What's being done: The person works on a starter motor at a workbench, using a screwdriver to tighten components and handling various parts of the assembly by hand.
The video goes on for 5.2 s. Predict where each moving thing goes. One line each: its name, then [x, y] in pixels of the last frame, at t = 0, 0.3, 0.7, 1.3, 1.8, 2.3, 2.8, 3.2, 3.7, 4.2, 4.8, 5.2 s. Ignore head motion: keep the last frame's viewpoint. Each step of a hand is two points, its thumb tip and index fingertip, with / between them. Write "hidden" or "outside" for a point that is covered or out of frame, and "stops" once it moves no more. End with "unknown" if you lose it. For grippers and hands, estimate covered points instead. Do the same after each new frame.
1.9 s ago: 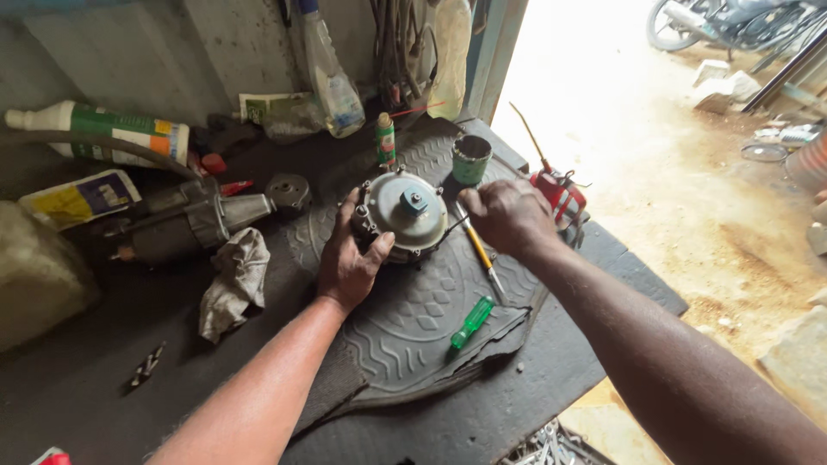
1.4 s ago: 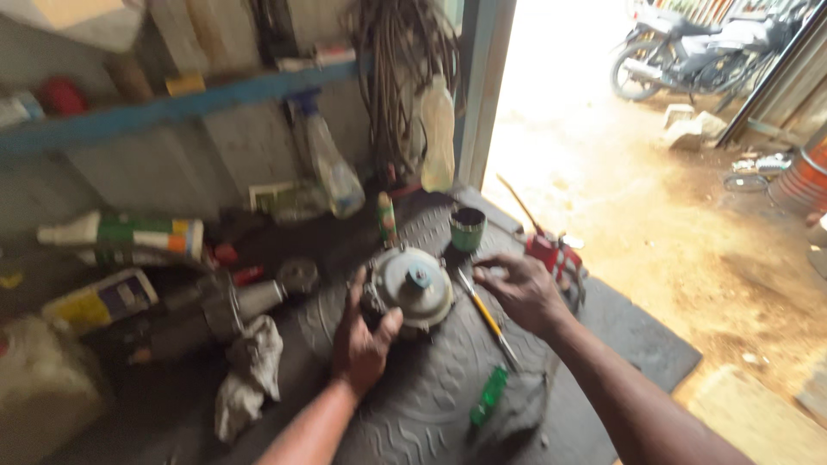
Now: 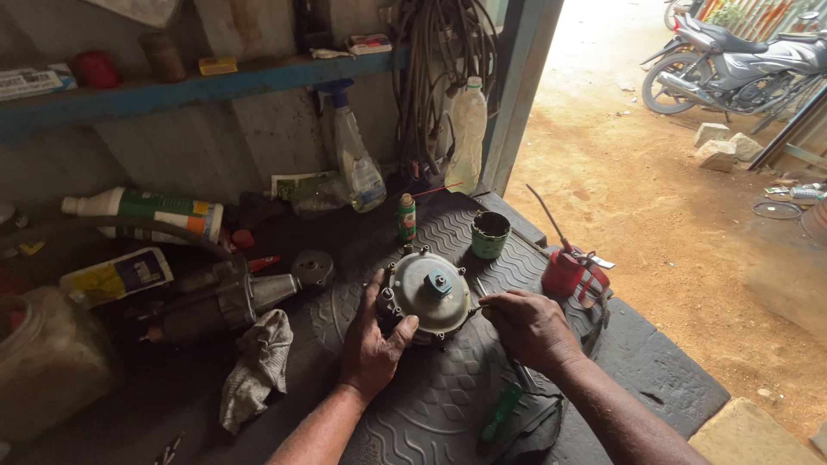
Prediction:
thin black hex key: [479, 307] [477, 305] [475, 307] [478, 305] [475, 305] [468, 313] [443, 293] [446, 297] [464, 290] [507, 290] [493, 313] [517, 324]
left hand: [413, 319]/[382, 269] [412, 319]/[381, 269] [410, 319]/[379, 268] [412, 319]/[380, 268] [428, 331]/[385, 271] [425, 330]/[387, 275] [427, 331]/[387, 276] [426, 333]/[385, 278] [428, 332]/[387, 277] [426, 328]/[381, 277] [394, 280]/[360, 253] [416, 294]/[370, 258]
right hand: [486, 313]/[482, 304] [483, 312]/[477, 304] [486, 315]/[478, 305] [486, 313]/[477, 304] [491, 312]/[485, 305] [468, 355]/[457, 320] [443, 298]/[450, 274] [452, 304]/[451, 286] [477, 298]/[471, 292] [519, 295]/[511, 279] [518, 309]/[508, 297] [516, 310]/[515, 296]

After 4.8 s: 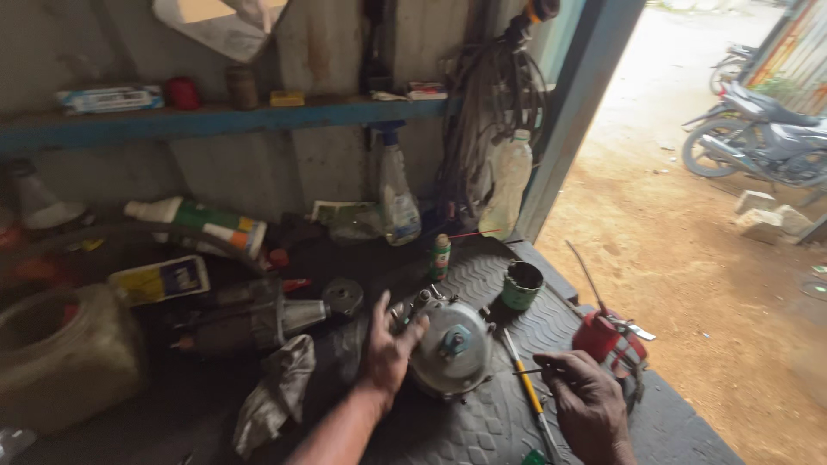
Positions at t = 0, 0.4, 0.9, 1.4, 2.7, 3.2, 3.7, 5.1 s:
thin black hex key: [522, 372] [546, 387] [519, 333] [517, 342] [510, 340] [506, 343] [504, 344] [514, 341]
left hand: [423, 325]/[391, 292] [446, 343]/[400, 299] [441, 341]/[430, 313] stops
right hand: [549, 371]/[539, 356] [547, 372]/[546, 356] [526, 339]/[527, 329] [537, 333]/[537, 329] [529, 336]/[526, 332] [519, 331]/[522, 328] [516, 333]/[501, 321] [524, 336]/[547, 354]

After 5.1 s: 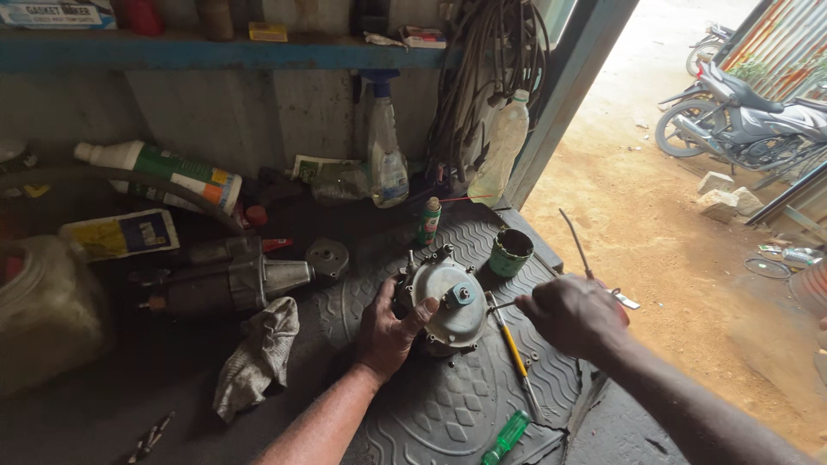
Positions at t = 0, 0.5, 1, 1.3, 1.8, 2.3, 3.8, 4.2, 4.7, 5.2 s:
left hand: [435, 302]/[421, 276] [436, 302]/[421, 276] [434, 302]/[417, 277] [434, 300]/[419, 274] [434, 301]/[420, 275] [436, 300]/[420, 275] [438, 302]/[416, 276] [436, 305]/[402, 276] stops
right hand: [517, 300]/[538, 318] [513, 320]/[524, 302] [518, 290]/[541, 294] [520, 308]/[536, 305] [519, 298]/[540, 310] [518, 319]/[534, 306] [518, 296]/[537, 320] [523, 321]/[518, 287] [510, 273]/[524, 292] [523, 297]/[524, 284]

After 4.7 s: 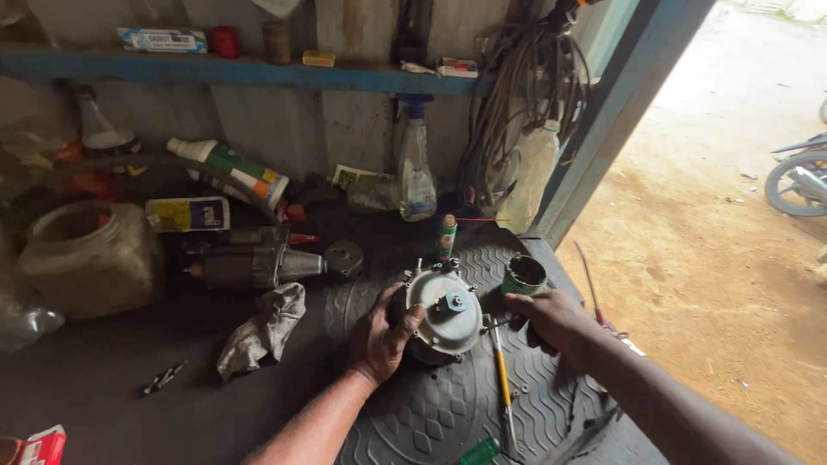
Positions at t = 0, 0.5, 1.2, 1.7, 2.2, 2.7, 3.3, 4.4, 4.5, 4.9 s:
thin black hex key: [503, 323] [502, 323] [500, 333] [498, 333] [502, 331] [496, 337] [491, 336] [489, 331] [482, 339] [483, 335]
right hand: [506, 299]/[520, 322] [512, 323]/[518, 312] [503, 338]/[520, 330] [508, 326]/[524, 312] [515, 335]/[529, 330] [508, 346]/[510, 325] [523, 360]/[499, 331] [496, 316]/[498, 325] [488, 325]/[488, 335] [474, 344]/[480, 349]

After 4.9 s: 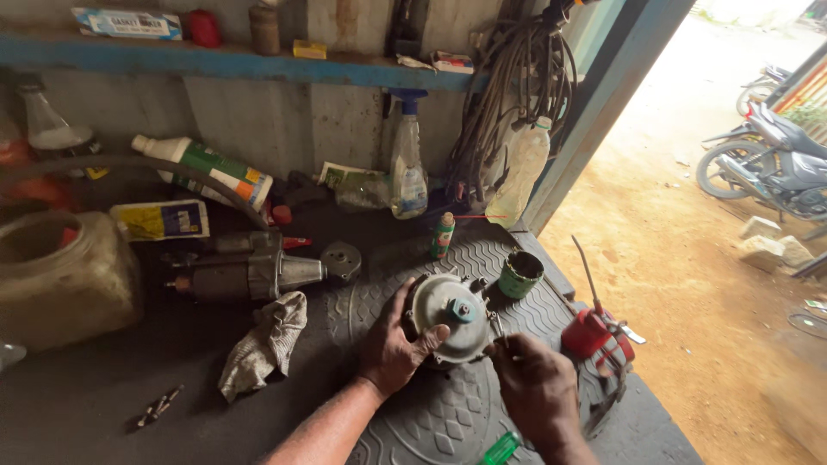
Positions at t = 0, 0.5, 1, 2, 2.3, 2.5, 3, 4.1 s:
thin black hex key: [500, 336] [513, 312] [513, 320] [504, 315] stops
right hand: [492, 346]/[498, 350] [531, 309]/[528, 303] [535, 319]/[528, 307] [522, 315]/[505, 305] [518, 309]/[498, 303] [518, 313]/[504, 303] [517, 320]/[524, 317] [514, 307]/[531, 316]

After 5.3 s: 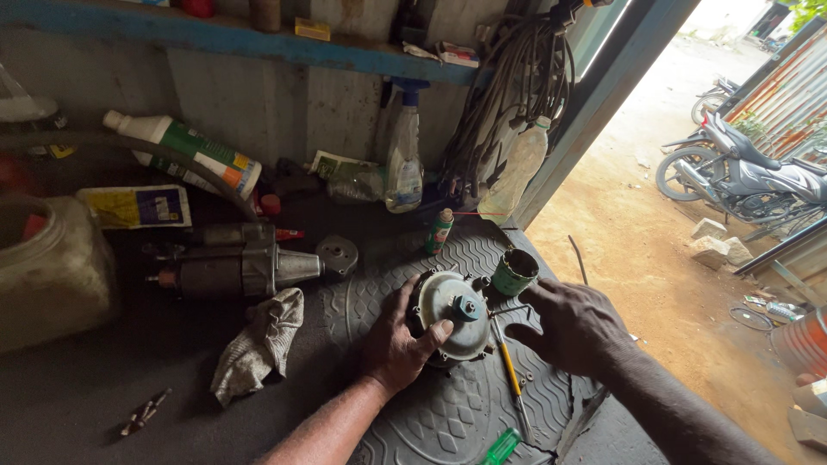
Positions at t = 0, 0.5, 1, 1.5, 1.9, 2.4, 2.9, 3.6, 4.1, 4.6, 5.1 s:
right hand: [509, 323]/[516, 301] [516, 324]/[515, 304] [526, 296]/[527, 290] [521, 327]/[505, 288] [513, 287]/[511, 316] [515, 312]/[541, 344] [514, 317]/[526, 303] [520, 284]/[507, 283] [518, 302]/[514, 287] [524, 340]/[516, 306] [518, 291]/[519, 314]

